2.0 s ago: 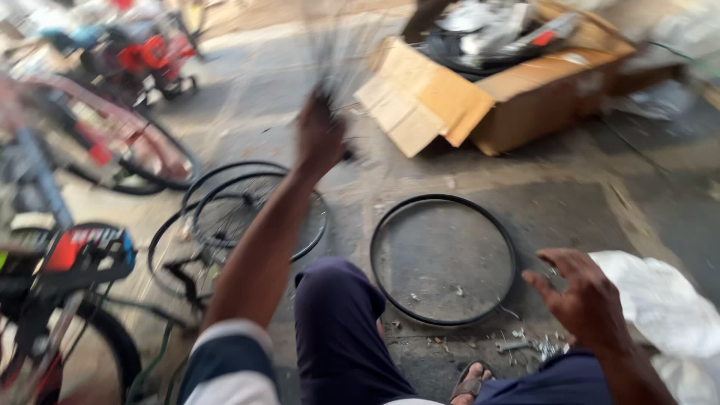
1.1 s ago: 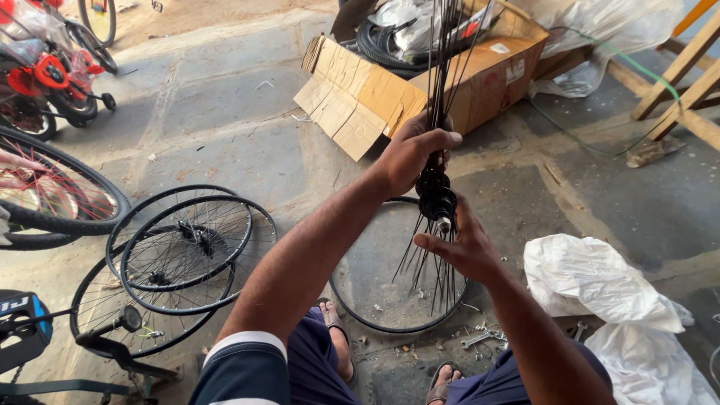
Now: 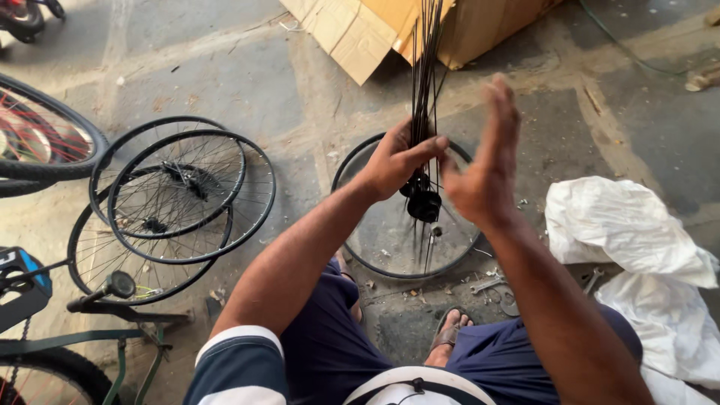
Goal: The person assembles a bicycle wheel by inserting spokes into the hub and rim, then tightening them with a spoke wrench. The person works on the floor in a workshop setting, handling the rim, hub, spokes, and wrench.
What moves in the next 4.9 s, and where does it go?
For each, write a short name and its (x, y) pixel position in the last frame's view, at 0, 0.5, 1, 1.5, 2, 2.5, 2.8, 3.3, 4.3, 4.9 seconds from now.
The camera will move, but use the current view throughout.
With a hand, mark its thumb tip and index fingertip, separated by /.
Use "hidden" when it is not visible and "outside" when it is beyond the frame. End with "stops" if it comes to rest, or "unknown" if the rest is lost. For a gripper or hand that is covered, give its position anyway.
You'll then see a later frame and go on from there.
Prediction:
black wheel hub with spokes: (421, 197) (405, 194) (395, 195) (387, 196) (376, 195) (375, 184) (371, 185) (362, 186) (414, 207) (404, 197)
left hand: (442, 141)/(436, 140) (419, 128)/(414, 130) (406, 139)/(400, 138) (390, 140)/(385, 139) (376, 141)/(373, 134) (379, 119)/(373, 119) (372, 128)/(366, 126) (347, 132)/(348, 126) (438, 151)/(439, 156) (418, 115)/(409, 127)
right hand: (446, 151)/(493, 96) (411, 225)/(395, 186) (428, 202)/(411, 196) (425, 196)/(410, 198) (397, 219)/(391, 220) (384, 231)/(390, 175) (364, 228)/(394, 175) (384, 226)/(386, 224) (456, 155)/(444, 148) (394, 225)/(386, 206)

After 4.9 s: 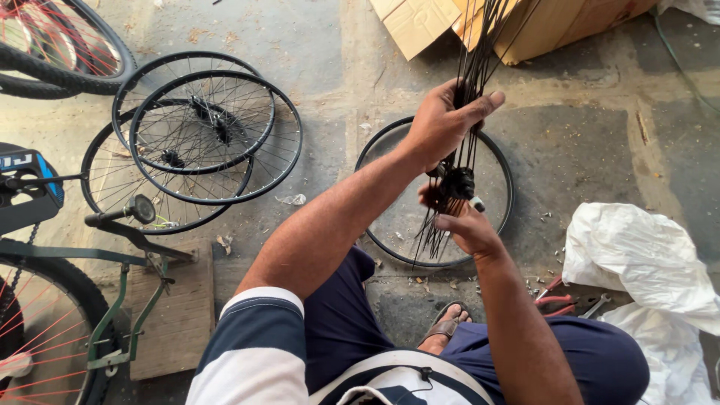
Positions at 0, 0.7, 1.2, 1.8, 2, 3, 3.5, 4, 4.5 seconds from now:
black wheel hub with spokes: (453, 182) (428, 151) (430, 213) (433, 211) (431, 205) (434, 204) (436, 204) (443, 199) (443, 199)
left hand: (499, 97)/(481, 109) (438, 70)/(430, 84) (435, 163)/(433, 168) (438, 167)/(436, 176) (415, 208)/(408, 211) (426, 240)/(424, 236) (423, 239)/(424, 232) (426, 236)/(426, 228) (426, 225)/(424, 221)
right hand: (434, 209)/(426, 189) (446, 239)/(451, 244) (439, 263)/(446, 263) (432, 257)/(436, 269) (418, 249)/(419, 265) (430, 211)/(428, 210) (427, 208)/(429, 205) (448, 202)/(455, 191) (434, 216)/(429, 209)

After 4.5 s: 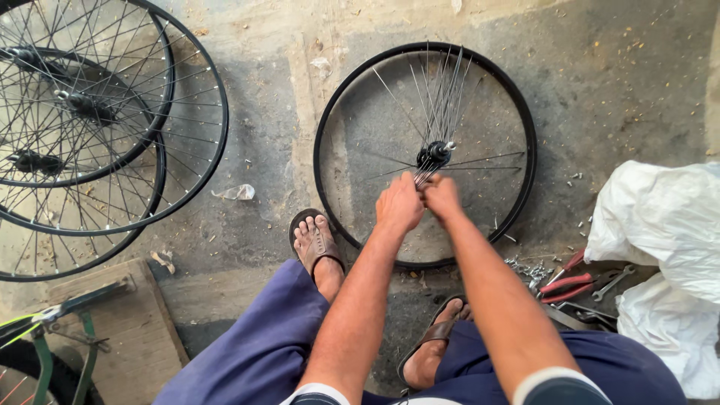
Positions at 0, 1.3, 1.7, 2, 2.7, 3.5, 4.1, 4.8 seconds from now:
black wheel hub with spokes: (433, 155) (427, 149) (423, 150) (426, 151) (421, 150) (422, 150) (422, 148) (417, 145)
left hand: (411, 193)/(408, 186) (427, 179)/(430, 189) (426, 180)/(429, 189) (427, 181)/(431, 190) (428, 198)/(422, 183) (419, 194)/(415, 171) (430, 189)/(416, 179) (443, 198)/(434, 201)
right hand: (421, 181)/(415, 171) (439, 182)/(438, 176) (451, 148)/(449, 137) (449, 151)/(445, 141) (419, 173)/(422, 160) (418, 186)/(425, 173) (442, 209)/(436, 208) (484, 216)/(500, 215)

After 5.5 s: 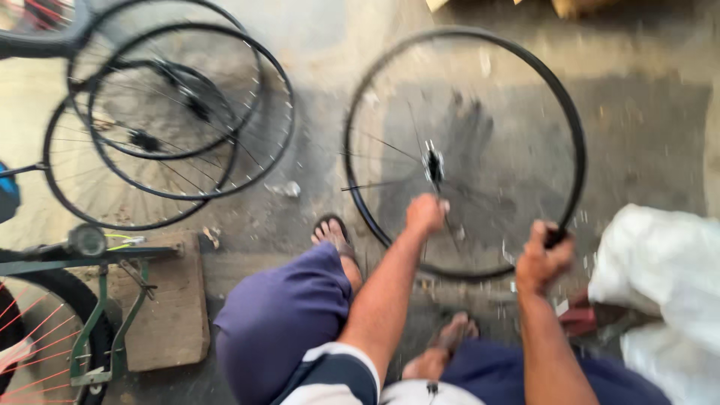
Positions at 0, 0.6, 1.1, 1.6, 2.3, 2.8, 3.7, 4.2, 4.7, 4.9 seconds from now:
black bicycle rim: (465, 153) (451, 209) (464, 251) (483, 234) (467, 189) (481, 240) (495, 244) (498, 232) (493, 222) (459, 186)
left hand: (450, 201)/(439, 204) (462, 228)/(449, 224) (458, 227)/(446, 225) (462, 224)/(447, 221) (464, 229)/(452, 226) (463, 229)/(448, 223) (454, 224)/(452, 220) (466, 231)/(450, 222) stops
right hand: (541, 217)/(548, 224) (585, 232)/(572, 254) (608, 241)/(599, 241) (624, 231)/(609, 255) (582, 235)/(581, 265) (619, 240)/(609, 262) (638, 240)/(615, 257) (642, 234)/(619, 256) (634, 230)/(617, 248) (585, 219)/(584, 227)

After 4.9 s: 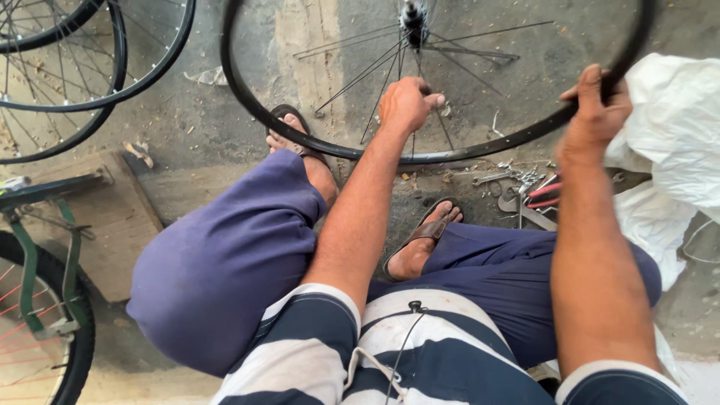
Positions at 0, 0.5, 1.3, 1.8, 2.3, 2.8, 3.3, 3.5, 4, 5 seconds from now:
black wheel hub with spokes: (414, 24) (422, 43) (419, 46) (422, 50) (412, 47) (397, 30) (407, 28) stops
black bicycle rim: (439, 34) (448, 43) (442, 44) (441, 44) (406, 26) (386, 9) stops
left hand: (443, 99)/(429, 93) (436, 125)/(425, 114) (442, 126)/(427, 115) (443, 130)/(426, 120) (420, 156)/(450, 132) (388, 138)/(417, 119) (387, 132)/(415, 116) (387, 133)/(415, 117) (390, 135)/(417, 116) (389, 141)/(414, 126)
right hand: (602, 62)/(596, 74) (588, 34)/(582, 57) (587, 36)/(583, 60) (588, 24)/(586, 45) unknown

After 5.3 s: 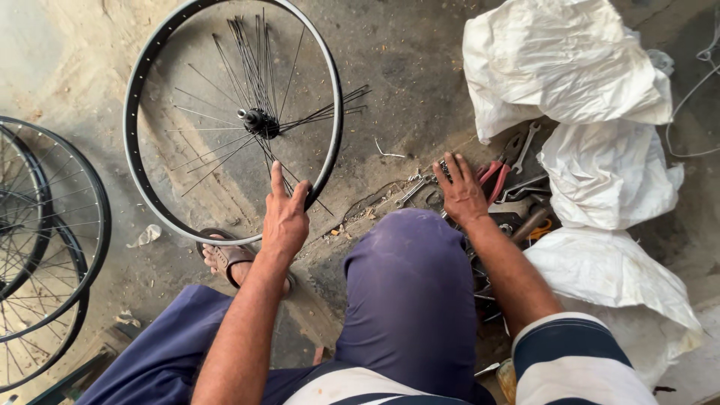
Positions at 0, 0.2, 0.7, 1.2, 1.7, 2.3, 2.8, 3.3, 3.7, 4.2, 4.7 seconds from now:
black wheel hub with spokes: (260, 123) (259, 123) (257, 132) (262, 139) (271, 127) (277, 131) (280, 126) (277, 128) stops
black bicycle rim: (233, 118) (230, 119) (225, 127) (223, 137) (231, 131) (249, 129) (252, 117) (251, 116) (253, 117) (252, 119) (258, 117)
small silver spoke nipple: hidden hidden (457, 167) (465, 166) (554, 132) (380, 194) (378, 190) (374, 185) (373, 184) (373, 177) (372, 178)
left hand: (294, 210)/(309, 184) (286, 211)/(302, 184) (274, 213)/(285, 185) (282, 216)/(289, 184) (313, 187)/(323, 171) (331, 183)/(340, 164) (338, 177)/(345, 161) (340, 182)/(343, 158) (341, 183)/(343, 161) (345, 188)/(339, 159) (345, 184)/(340, 153)
right hand: (447, 186)/(437, 163) (451, 182)/(441, 165) (453, 159)/(452, 157) (468, 164)/(460, 157) (574, 133)/(561, 124) (386, 192)/(382, 184) (382, 183)/(380, 175) (373, 183)/(372, 175) (371, 182)/(371, 175) (372, 168)/(373, 179) (369, 165)/(376, 182)

